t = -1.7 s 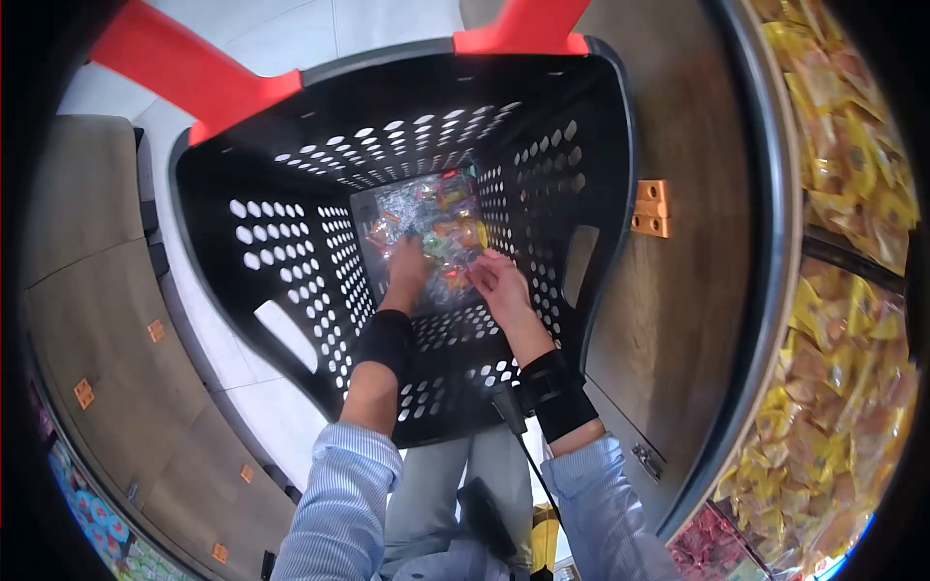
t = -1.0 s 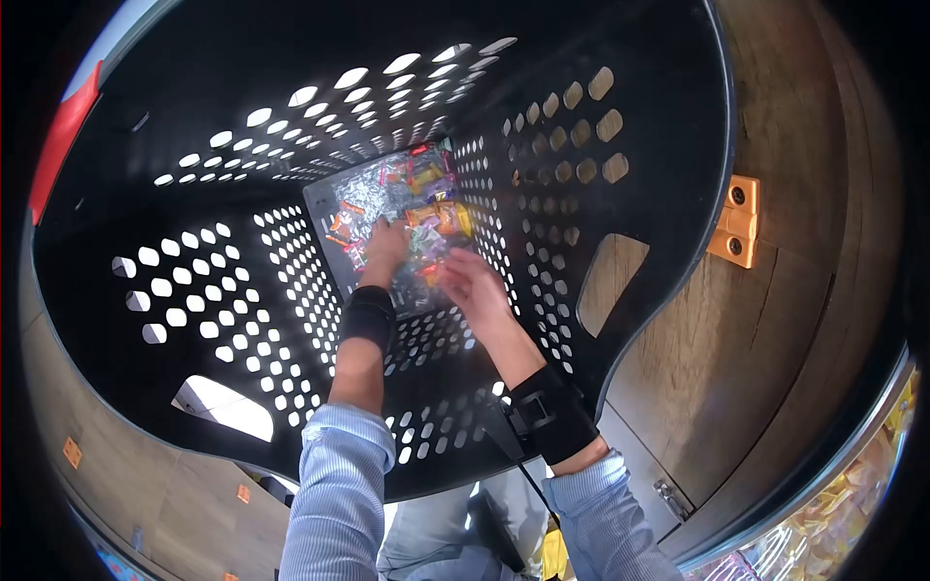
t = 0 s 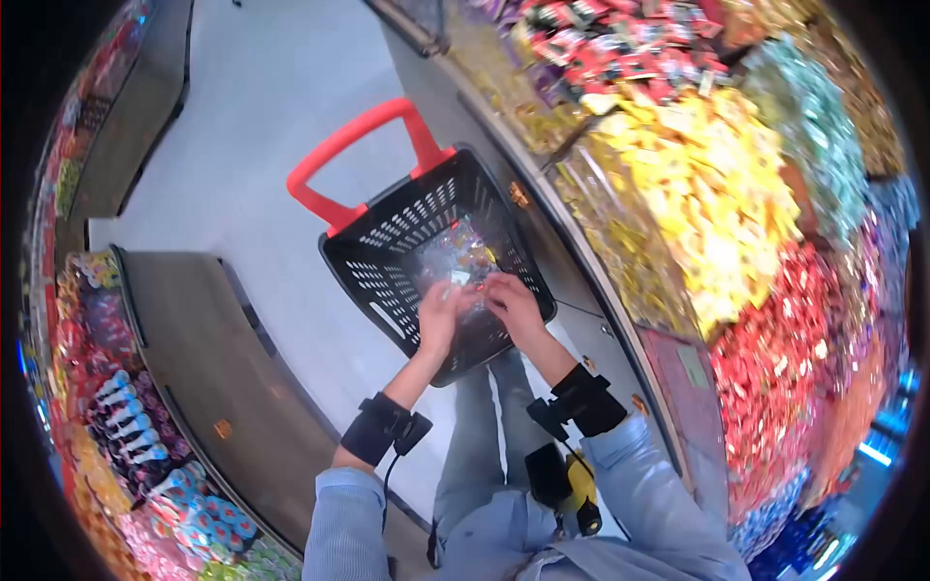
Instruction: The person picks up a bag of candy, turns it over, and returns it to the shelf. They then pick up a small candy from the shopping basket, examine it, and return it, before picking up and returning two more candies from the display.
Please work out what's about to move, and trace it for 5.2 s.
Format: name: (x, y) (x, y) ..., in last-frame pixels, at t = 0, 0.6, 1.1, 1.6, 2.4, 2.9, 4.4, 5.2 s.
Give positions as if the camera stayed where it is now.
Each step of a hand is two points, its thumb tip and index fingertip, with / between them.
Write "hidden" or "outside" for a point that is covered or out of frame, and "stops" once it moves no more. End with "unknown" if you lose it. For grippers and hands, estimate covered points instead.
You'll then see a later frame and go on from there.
green and white wrapped candy: (461, 277) (626, 493) (774, 512) (798, 476) (871, 244) (848, 114) hidden hidden
left hand: (456, 287)/(457, 281) (610, 497)/(612, 476) (764, 525)/(770, 509) (791, 486)/(794, 471) (868, 253)/(865, 241) (852, 122)/(845, 103) (796, 373)/(799, 361) (438, 376)/(430, 368)
right hand: (494, 288)/(490, 277) (650, 504)/(645, 497) (791, 501)/(783, 500) (808, 472)/(803, 471) (829, 403)/(831, 387) (830, 404)/(831, 390) (786, 441)/(785, 427) (554, 354)/(543, 344)

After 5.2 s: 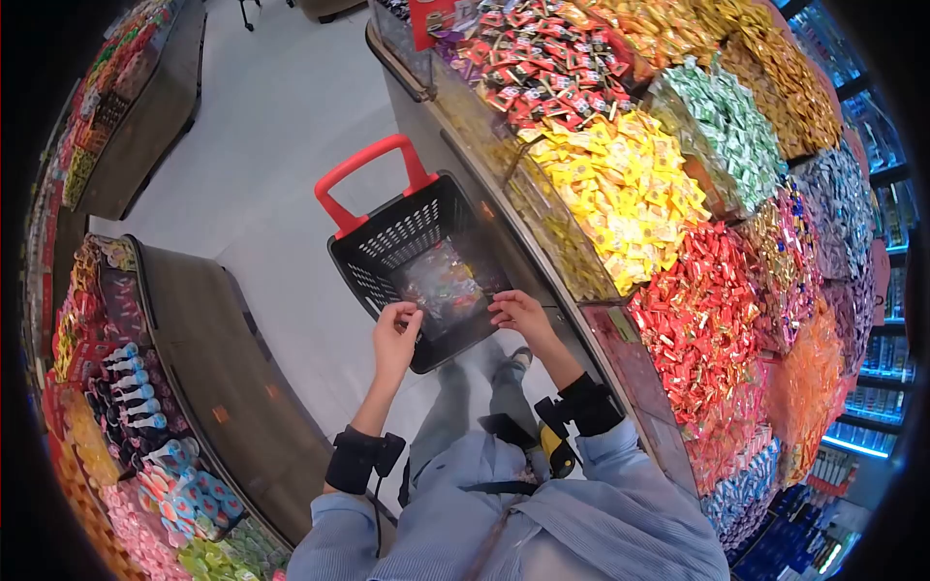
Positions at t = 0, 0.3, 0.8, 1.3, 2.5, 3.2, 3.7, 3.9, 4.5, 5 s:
green and white wrapped candy: hidden hidden hidden hidden hidden hidden (440, 269) (454, 314) (571, 424) (640, 439)
left hand: (419, 313)/(414, 308) (420, 332)/(414, 327) (441, 313)/(436, 311) (431, 292)/(429, 291) (441, 287)/(441, 284) (429, 285)/(428, 282) (423, 272)/(427, 265) (435, 300)/(443, 294) (573, 410)/(575, 395) (650, 423)/(645, 414)
right hand: (502, 303)/(495, 298) (479, 311)/(474, 309) (481, 302)/(479, 300) (471, 285)/(469, 284) (464, 280)/(461, 278) (460, 276)/(455, 273) (485, 291)/(478, 279) (478, 320)/(475, 295) (563, 445)/(549, 437) (634, 452)/(619, 448)

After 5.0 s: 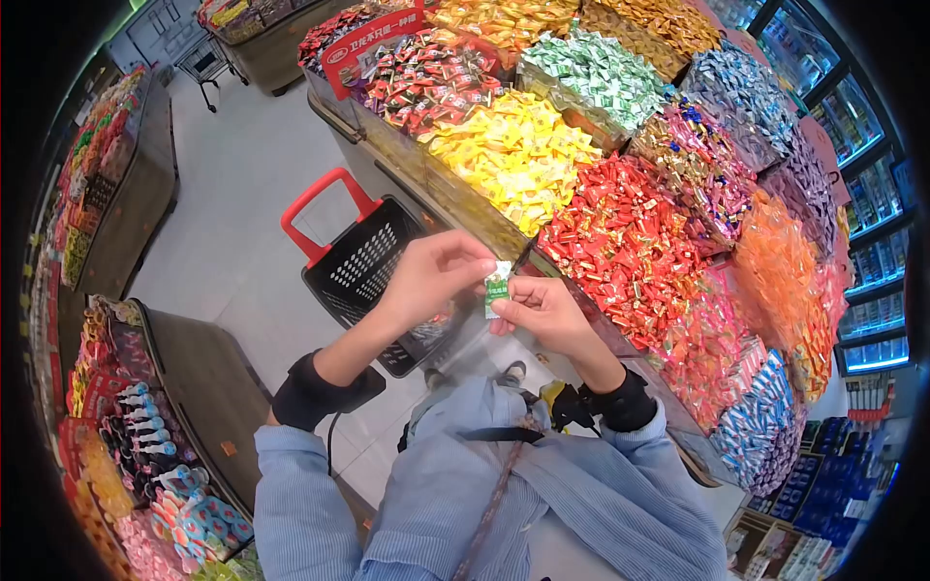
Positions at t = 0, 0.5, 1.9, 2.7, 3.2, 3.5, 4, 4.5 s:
green and white wrapped candy: (497, 289) (593, 272) (544, 36) hidden hidden hidden hidden hidden
left hand: (489, 264)/(489, 262) (587, 278)/(582, 257) (548, 41)/(536, 38) (556, 35)/(546, 31) (528, 114)/(522, 108) (466, 207)/(460, 202) (377, 250)/(374, 246) (383, 306)/(382, 303)
right hand: (496, 303)/(488, 309) (592, 291)/(593, 304) (639, 213)/(633, 206) (630, 211)/(623, 205) (627, 252)/(618, 245) (583, 279)/(573, 273) (479, 267)/(472, 264) (427, 293)/(424, 292)

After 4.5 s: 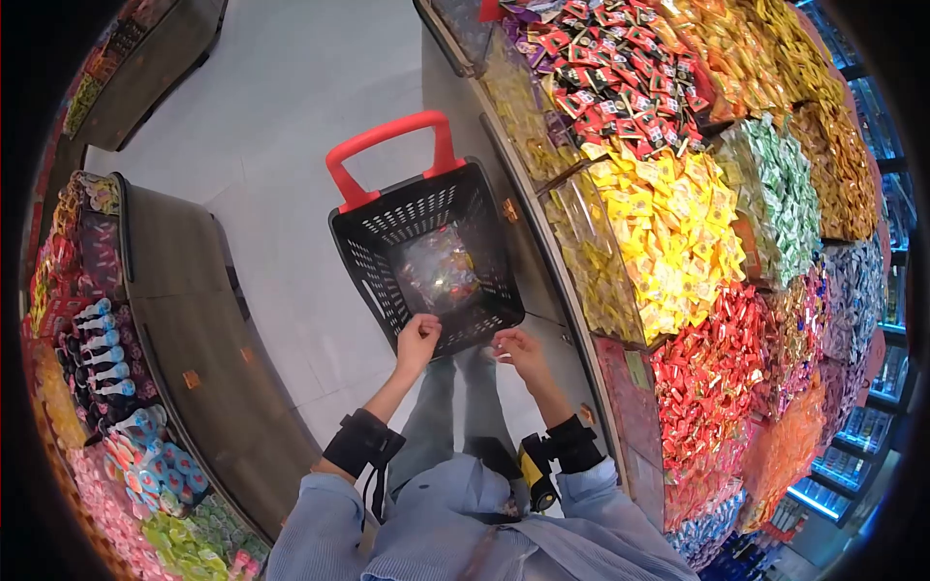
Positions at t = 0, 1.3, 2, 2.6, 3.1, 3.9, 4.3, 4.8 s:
green and white wrapped candy: hidden hidden hidden (438, 269) (438, 267) (548, 313) (671, 440) (717, 460)
left hand: (437, 327)/(436, 320) (442, 283)/(439, 282) (451, 280)/(451, 271) (445, 278)/(446, 273) (437, 280)/(438, 273) (531, 316)/(533, 306) (660, 442)/(662, 426) (709, 457)/(716, 436)
right hand: (502, 340)/(497, 334) (474, 287)/(469, 287) (470, 276)/(465, 275) (472, 278)/(467, 277) (475, 288)/(469, 285) (595, 354)/(593, 336) (689, 445)/(690, 419) (725, 472)/(725, 455)

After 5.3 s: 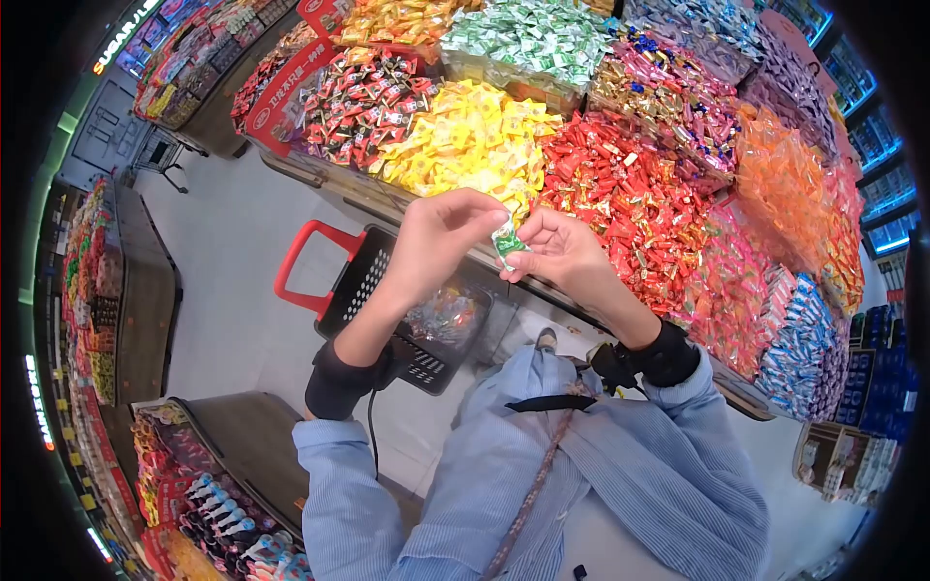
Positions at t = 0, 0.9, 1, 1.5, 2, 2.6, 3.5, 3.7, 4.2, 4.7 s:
green and white wrapped candy: (507, 243) (509, 225) (532, 190) hidden hidden hidden hidden hidden hidden hidden
left hand: (498, 216)/(499, 215) (481, 220)/(484, 213) (464, 229)/(468, 220) (444, 260)/(447, 252) (451, 266)/(452, 259) (436, 287)/(438, 280) (422, 353)/(425, 349) (428, 354)/(431, 351) (442, 333)/(442, 333) (449, 336)/(449, 335)
right hand: (514, 257)/(516, 246) (520, 238)/(522, 229) (536, 204)/(541, 197) (585, 59)/(592, 56) (568, 37)/(577, 23) (501, 68)/(502, 54) (455, 316)/(451, 314) (463, 321)/(461, 322) (457, 319)/(457, 320) (455, 311)/(454, 314)

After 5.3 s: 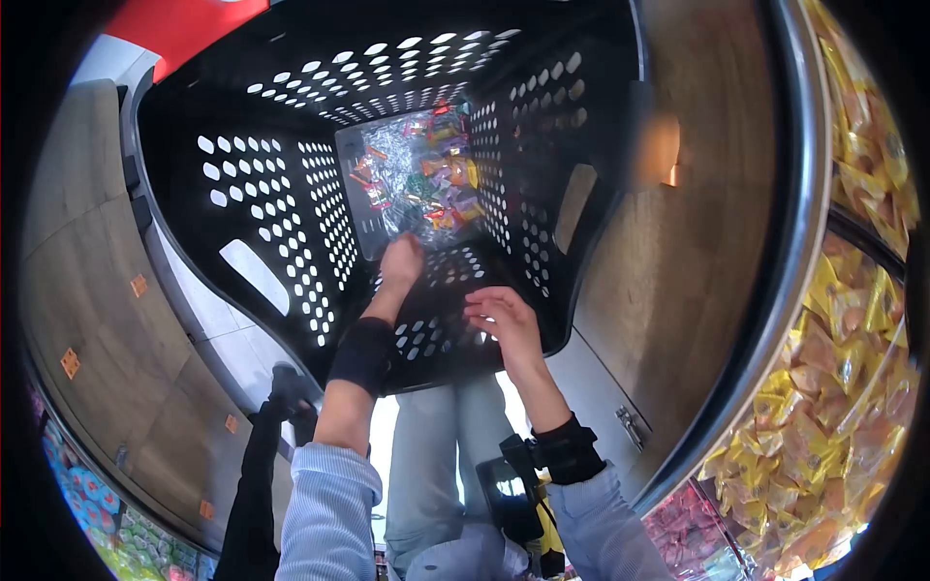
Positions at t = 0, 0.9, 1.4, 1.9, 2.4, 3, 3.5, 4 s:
gold wrapped candy: hidden hidden hidden (456, 284) outside hidden hidden hidden
left hand: (415, 246)/(414, 243) (419, 201)/(422, 195) (413, 238)/(419, 217) (443, 279)/(425, 245) outside unknown
right hand: (486, 302)/(477, 295) (491, 268)/(482, 261) (510, 306)/(499, 301) (569, 301)/(549, 289) outside/(544, 555) unknown

